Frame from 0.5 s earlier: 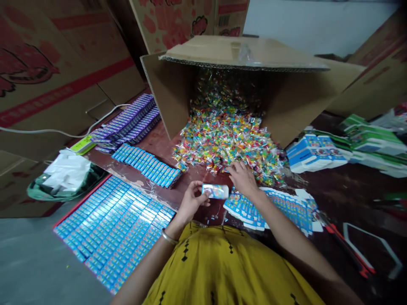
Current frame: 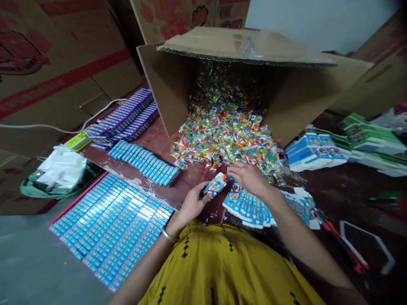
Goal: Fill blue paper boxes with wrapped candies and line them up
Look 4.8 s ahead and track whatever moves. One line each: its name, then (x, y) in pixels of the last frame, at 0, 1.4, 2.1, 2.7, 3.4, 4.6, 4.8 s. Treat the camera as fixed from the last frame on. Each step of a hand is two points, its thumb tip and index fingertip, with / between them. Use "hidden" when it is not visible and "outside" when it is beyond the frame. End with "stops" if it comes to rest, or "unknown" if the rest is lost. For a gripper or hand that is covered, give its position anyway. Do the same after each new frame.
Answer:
small blue paper box: (215, 186) (218, 194) (215, 195) (189, 182) (178, 178) stops
small blue paper box: hidden hidden hidden hidden (236, 189) (221, 190) (222, 188)
left hand: (212, 194)/(214, 183) (220, 194)/(212, 183) (215, 195)/(215, 180) (192, 185)/(189, 183) (231, 206)/(226, 185) (224, 189)/(224, 188) (224, 190)/(216, 177)
right hand: (229, 173)/(228, 177) (222, 182)/(224, 178) (218, 189)/(218, 184) (222, 194)/(225, 171) (243, 181)/(242, 182) (228, 188)/(231, 194) (230, 186)/(229, 182)

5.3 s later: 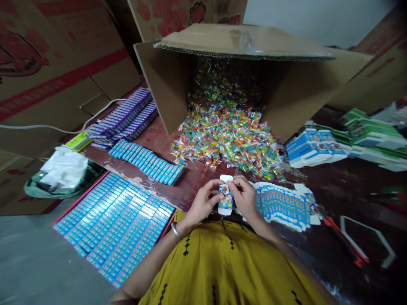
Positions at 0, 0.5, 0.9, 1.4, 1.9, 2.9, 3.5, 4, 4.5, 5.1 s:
small blue paper box: (226, 196) (223, 198) (224, 197) (224, 201) (223, 189) (226, 188) (226, 185) (224, 191) (225, 196) (223, 196)
wrapped candy: hidden hidden hidden hidden (265, 168) (231, 176) hidden hidden hidden hidden
left hand: (226, 196)/(225, 185) (223, 195)/(218, 185) (223, 197)/(223, 179) (225, 199)/(226, 184) (216, 188)/(208, 184) (225, 195)/(227, 187) (228, 195)/(225, 184) (227, 196)/(224, 182) (225, 193)/(217, 183) (223, 195)/(222, 181)
right hand: (230, 183)/(230, 188) (225, 183)/(229, 183) (227, 182)/(229, 185) (230, 185)/(232, 189) (260, 174)/(256, 168) (238, 181)/(226, 173) (231, 178)/(228, 179) (228, 184)/(227, 183) (226, 181)/(228, 183) (226, 183)/(226, 186)

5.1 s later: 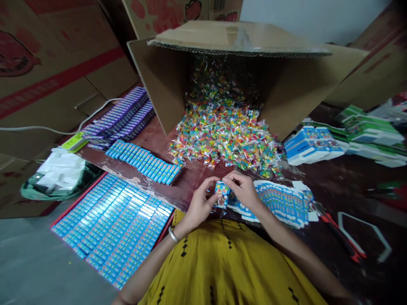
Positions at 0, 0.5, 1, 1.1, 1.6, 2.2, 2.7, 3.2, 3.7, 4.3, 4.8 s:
small blue paper box: (221, 195) (213, 188) (176, 176) (178, 175) (177, 178) stops
small blue paper box: hidden hidden (233, 191) (233, 191) (235, 188) (230, 184) (221, 191) (218, 183) (220, 189) (217, 194) (219, 196)
left hand: (221, 194)/(220, 180) (215, 189)/(209, 184) (179, 179)/(173, 175) (187, 180)/(178, 175) (233, 202)/(225, 189) (233, 196)/(229, 177) (224, 191)/(231, 186) (218, 183)/(219, 182) (221, 190)/(218, 179) (217, 193)/(212, 181) (218, 194)/(219, 180)
right hand: (224, 182)/(224, 185) (212, 200)/(213, 176) (233, 182)/(237, 163) (240, 179)/(240, 168) (241, 176)/(238, 176) (236, 173)/(237, 178) (228, 189)/(225, 185) (225, 182)/(227, 186) (225, 183)/(224, 178) (219, 183)/(222, 182) (222, 181)/(224, 186)

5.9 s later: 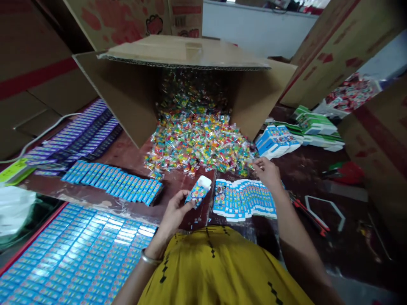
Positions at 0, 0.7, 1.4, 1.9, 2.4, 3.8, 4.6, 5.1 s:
small blue paper box: (198, 191) (209, 196) (206, 200) (205, 199) (199, 199) (161, 194) stops
small blue paper box: hidden hidden hidden hidden hidden (219, 196) (218, 195) (208, 193)
wrapped candy: (252, 164) (206, 185) hidden hidden hidden hidden hidden hidden
left hand: (197, 200)/(195, 196) (207, 204)/(205, 200) (204, 203)/(199, 191) (200, 203)/(196, 187) (196, 200)/(193, 187) (219, 209)/(213, 186) (217, 205)/(214, 188) (213, 200)/(210, 182)
right hand: (253, 165)/(253, 165) (206, 184)/(202, 185) (205, 190)/(206, 190) (201, 190)/(205, 189) (198, 212)/(195, 187) (219, 184)/(219, 182) (219, 183)/(219, 185) (216, 188)/(212, 179)

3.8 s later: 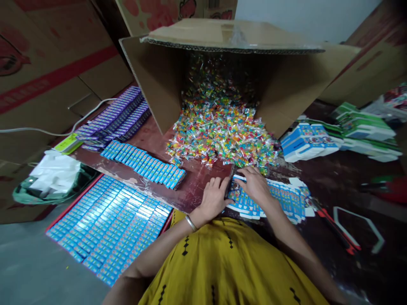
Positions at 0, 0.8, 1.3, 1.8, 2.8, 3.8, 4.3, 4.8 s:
small blue paper box: (235, 190) (234, 189) (226, 185) (222, 184) (223, 195) (221, 195) (217, 202) (207, 190)
left hand: (234, 203)/(231, 179) (232, 198)/(231, 181) (231, 192)/(229, 175) (221, 195)/(226, 189) (224, 197)/(222, 183) (219, 192)/(221, 178) (219, 193)/(213, 187) (205, 197)/(204, 192)
right hand: (237, 178)/(237, 176) (237, 177)/(237, 179) (235, 181)/(230, 172) (230, 188)/(231, 177) (228, 183)/(225, 181) (226, 180)/(226, 184) (220, 212)/(215, 180) (211, 165)/(210, 163)

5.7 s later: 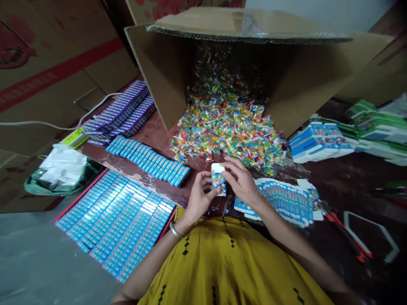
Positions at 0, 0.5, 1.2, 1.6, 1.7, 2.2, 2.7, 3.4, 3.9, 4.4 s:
small blue paper box: (219, 180) (222, 188) (223, 192) (218, 189) (218, 188) (190, 177) stops
small blue paper box: hidden hidden hidden hidden hidden (241, 193) (243, 189) (239, 182) (230, 197) (225, 184)
left hand: (222, 188)/(214, 175) (223, 189)/(218, 177) (223, 193)/(220, 175) (219, 188)/(216, 177) (219, 187)/(216, 176) (193, 178)/(190, 176) (243, 208)/(236, 184) (246, 198)/(237, 175) (235, 204)/(239, 193) (227, 184)/(225, 179)
right hand: (224, 174)/(220, 169) (225, 179)/(227, 177) (223, 179)/(225, 181) (218, 203)/(217, 174) (217, 202)/(216, 174) (240, 175)/(240, 165) (246, 177)/(244, 176) (246, 170)/(244, 173) (237, 198)/(239, 196) (231, 180)/(232, 184)

